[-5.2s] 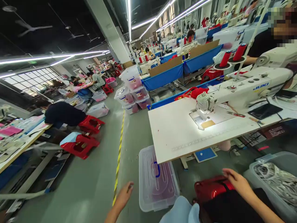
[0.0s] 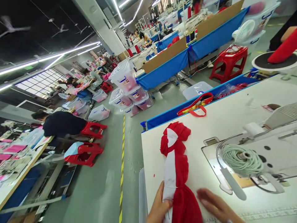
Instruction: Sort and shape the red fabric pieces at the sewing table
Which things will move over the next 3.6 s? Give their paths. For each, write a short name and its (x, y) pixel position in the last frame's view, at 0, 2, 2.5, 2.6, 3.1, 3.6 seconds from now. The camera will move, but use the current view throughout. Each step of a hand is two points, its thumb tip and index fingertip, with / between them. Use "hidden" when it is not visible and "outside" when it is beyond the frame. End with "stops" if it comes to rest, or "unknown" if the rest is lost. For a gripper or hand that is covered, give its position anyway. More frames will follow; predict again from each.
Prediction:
red fabric bundle with white label: (175, 138) (177, 142) (247, 116) (247, 111) (245, 115) (245, 115)
stack of red oval fabric pieces: (182, 193) hidden hidden hidden (217, 195) (186, 181)
white paper pattern marked 19: (170, 177) hidden hidden hidden (213, 209) (192, 187)
left hand: (170, 201)/(168, 180) (177, 136)/(176, 135) (244, 116)/(242, 117) (265, 121)/(259, 121) (193, 128)/(193, 125) (183, 187)/(170, 175)

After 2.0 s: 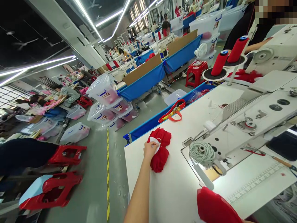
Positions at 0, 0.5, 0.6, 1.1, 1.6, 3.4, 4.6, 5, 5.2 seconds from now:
red fabric bundle with white label: (159, 149) (209, 116) (208, 112) (208, 115) (208, 115) (208, 115) (208, 115) hidden hidden
stack of red oval fabric pieces: hidden hidden hidden (197, 194) (170, 188) (160, 180) (159, 182) stops
white paper pattern marked 19: hidden hidden hidden (195, 209) (176, 192) hidden hidden (233, 149) (233, 149)
red oval lace fabric piece: hidden hidden hidden hidden hidden hidden (160, 178) (210, 221) (220, 217)
left hand: (158, 143)/(158, 143) (206, 116)/(205, 117) (220, 118)/(217, 119) (170, 133)/(170, 131) (167, 195)/(156, 187) (153, 193)/(155, 172) (155, 180)/(154, 187) (207, 216)/(204, 212) (216, 204)/(207, 190)

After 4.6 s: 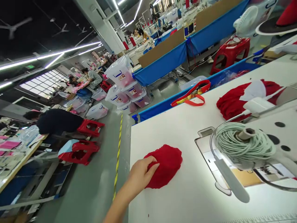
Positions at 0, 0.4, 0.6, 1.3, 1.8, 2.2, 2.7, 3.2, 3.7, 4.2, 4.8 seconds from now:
red oval lace fabric piece: (161, 164) outside outside (241, 218) (252, 220) (262, 222) outside (270, 215) (283, 215) (282, 213) (283, 219)
left hand: (156, 164)/(153, 171) outside outside/(228, 197) (236, 210)/(224, 195) (250, 216)/(236, 202) outside/(247, 214) (240, 202)/(241, 210) (256, 219)/(250, 202) (263, 218)/(256, 202) (242, 202)/(244, 201) outside/(260, 198)

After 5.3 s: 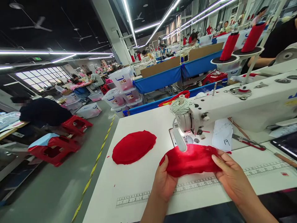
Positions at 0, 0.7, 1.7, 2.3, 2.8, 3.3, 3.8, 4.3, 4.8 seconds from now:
red oval lace fabric piece: (193, 160) (183, 167) (204, 181) (224, 198) (204, 169) (196, 165) (187, 174) (184, 176) (185, 176)
right hand: (211, 153)/(211, 146) (206, 161)/(204, 149) (210, 154)/(205, 161) (211, 155)/(208, 161) (205, 155)/(202, 153) (205, 156)/(202, 151) (199, 155)/(193, 157) (194, 163)/(189, 154) (196, 158)/(197, 167)

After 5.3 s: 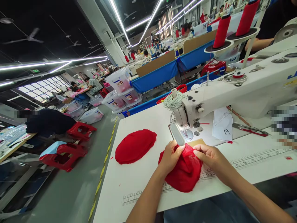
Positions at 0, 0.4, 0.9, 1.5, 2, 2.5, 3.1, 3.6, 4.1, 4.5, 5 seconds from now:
red oval lace fabric piece: (184, 168) (183, 167) (183, 166) (197, 167) (207, 167) (205, 157) (204, 157) (203, 171) (241, 169) (231, 151) (231, 151)
left hand: (184, 145)/(181, 151) (182, 144)/(179, 150) (183, 143)/(180, 150) (190, 158)/(181, 160) (189, 145)/(184, 156) (192, 152)/(187, 153) (188, 148)/(184, 155) (189, 151)/(187, 160) outside (255, 181)/(237, 154) (153, 146)/(156, 147)
right hand: (192, 152)/(191, 157) (191, 150)/(190, 154) (191, 149)/(191, 155) (204, 151)/(207, 157) (191, 153)/(190, 151) (198, 140)/(203, 149) (197, 139)/(203, 148) (200, 155)/(202, 157) (238, 141)/(255, 153) (249, 132)/(248, 139) unknown

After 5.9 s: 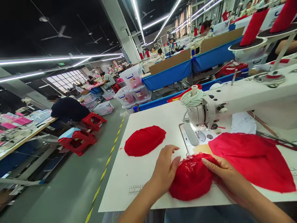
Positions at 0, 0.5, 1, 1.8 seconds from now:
red oval lace fabric piece: (193, 177) (198, 177) (201, 180) (212, 186)
left hand: (183, 161)/(184, 159) (186, 149)/(183, 158) (200, 179)/(198, 175) (224, 222)/(216, 219)
right hand: (200, 158)/(194, 160) (209, 155)/(204, 157) (210, 148)/(214, 151) (206, 143)/(215, 154)

